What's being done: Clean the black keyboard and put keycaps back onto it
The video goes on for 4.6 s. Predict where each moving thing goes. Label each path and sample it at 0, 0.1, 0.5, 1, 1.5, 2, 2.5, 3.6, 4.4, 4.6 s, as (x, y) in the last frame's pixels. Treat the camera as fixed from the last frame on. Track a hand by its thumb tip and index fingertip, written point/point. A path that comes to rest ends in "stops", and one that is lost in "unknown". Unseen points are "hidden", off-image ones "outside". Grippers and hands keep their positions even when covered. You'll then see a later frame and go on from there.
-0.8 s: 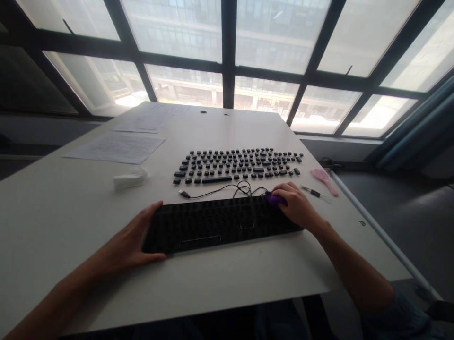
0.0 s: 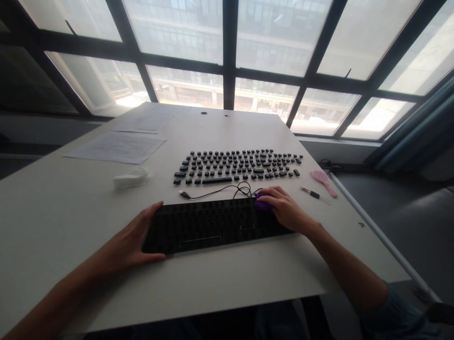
purple cleaning gel: (262, 202) (263, 202) (264, 201) (273, 194) (245, 206) (192, 210) (181, 208) (151, 229) (153, 227) (153, 233)
left hand: (163, 249)/(159, 204) (163, 249)/(159, 204) (162, 249)/(159, 204) (163, 250)/(160, 204) (165, 255)/(161, 206) (166, 259)/(161, 205) (158, 262)/(154, 205) (138, 251)/(142, 201) (135, 247)/(148, 224) (135, 253)/(146, 231)
right hand: (275, 202)/(259, 200) (275, 203)/(260, 201) (275, 202)/(260, 195) (277, 197)/(269, 187) (249, 210)/(238, 202) (199, 215)/(190, 209) (188, 213)/(179, 208) (148, 243)/(147, 226) (153, 254)/(141, 244) (156, 256)/(148, 252)

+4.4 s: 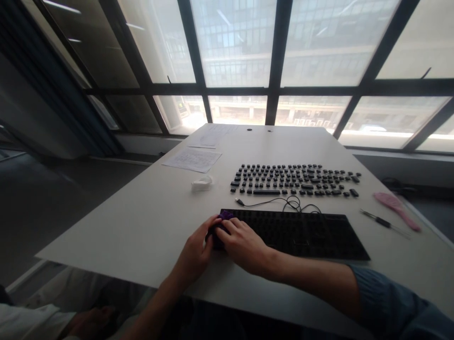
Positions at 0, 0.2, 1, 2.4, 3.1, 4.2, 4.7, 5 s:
purple cleaning gel: (223, 223) (225, 228) (261, 229) (254, 226) (275, 221) (308, 220) (320, 225) (343, 224)
left hand: (211, 236)/(219, 219) (214, 240)/(221, 224) (244, 235)/(248, 211) (234, 259)/(242, 211) (234, 252)/(242, 210) (234, 251)/(243, 210) stops
right hand: (223, 244)/(215, 235) (227, 247)/(221, 242) (270, 243)/(261, 239) (249, 241)/(247, 235) (277, 230)/(272, 223) (308, 226)/(301, 219) (325, 233)/(313, 224) (343, 230)/(333, 220)

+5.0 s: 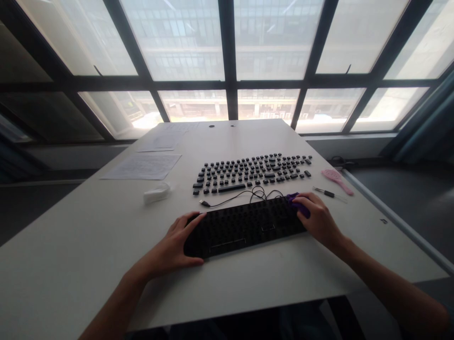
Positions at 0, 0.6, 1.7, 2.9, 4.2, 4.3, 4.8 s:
purple cleaning gel: (299, 205) (323, 212) (274, 212) (166, 211) (171, 211) stops
black keyboard: (251, 226) (253, 225) (250, 227) (251, 224) (254, 213) stops
left hand: (199, 258)/(204, 214) (199, 255)/(204, 213) (198, 260)/(198, 213) (163, 216)/(166, 201) (205, 163)/(203, 161) (207, 162)/(204, 160) (210, 162)/(208, 159)
right hand: (299, 210)/(291, 203) (315, 212)/(311, 204) (274, 218)/(265, 211) (225, 239)/(216, 219) (255, 215)/(248, 210) stops

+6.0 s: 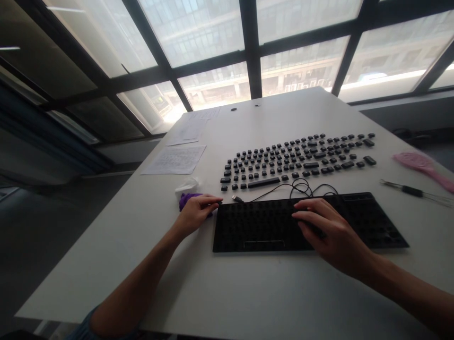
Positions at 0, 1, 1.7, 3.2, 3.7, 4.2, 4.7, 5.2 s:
small black keycap: (238, 154) (238, 154) (238, 154) (236, 153) (236, 200) (233, 202) stops
left hand: (220, 205)/(225, 202) (222, 208)/(227, 205) (222, 208)/(226, 205) (238, 154)/(238, 153) (235, 204)/(237, 200) (233, 206)/(236, 202) stops

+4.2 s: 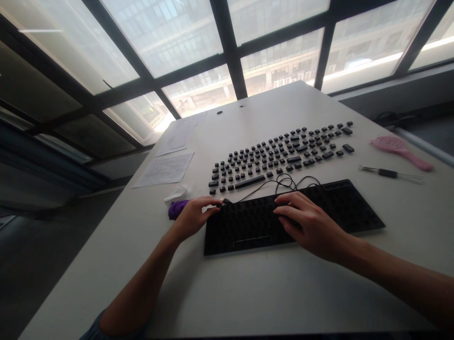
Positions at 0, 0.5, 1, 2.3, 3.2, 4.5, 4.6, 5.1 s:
small black keycap: (231, 154) (231, 154) (231, 154) (231, 154) (222, 156) (226, 205) stops
left hand: (220, 209)/(224, 205) (221, 210)/(224, 207) (223, 212)/(225, 207) (224, 210)/(225, 207) (222, 159)/(222, 156) (226, 207)/(228, 203) (226, 207)/(229, 203) (227, 209)/(230, 206)

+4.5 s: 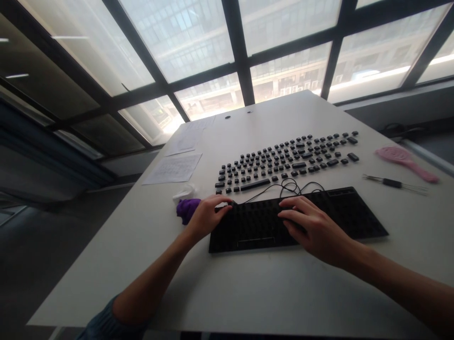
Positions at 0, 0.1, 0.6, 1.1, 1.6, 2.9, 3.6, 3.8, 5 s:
small black keycap: (243, 157) (243, 157) (243, 157) (243, 157) (243, 157) (243, 156) (237, 200) (238, 203) (238, 206)
left hand: (231, 207)/(234, 203) (231, 207)/(234, 204) (232, 209)/(235, 207) (233, 211)/(235, 200) (234, 209)/(235, 206) (243, 158)/(242, 157) (236, 198)/(236, 195) (238, 208)/(240, 205) (239, 210)/(240, 206)

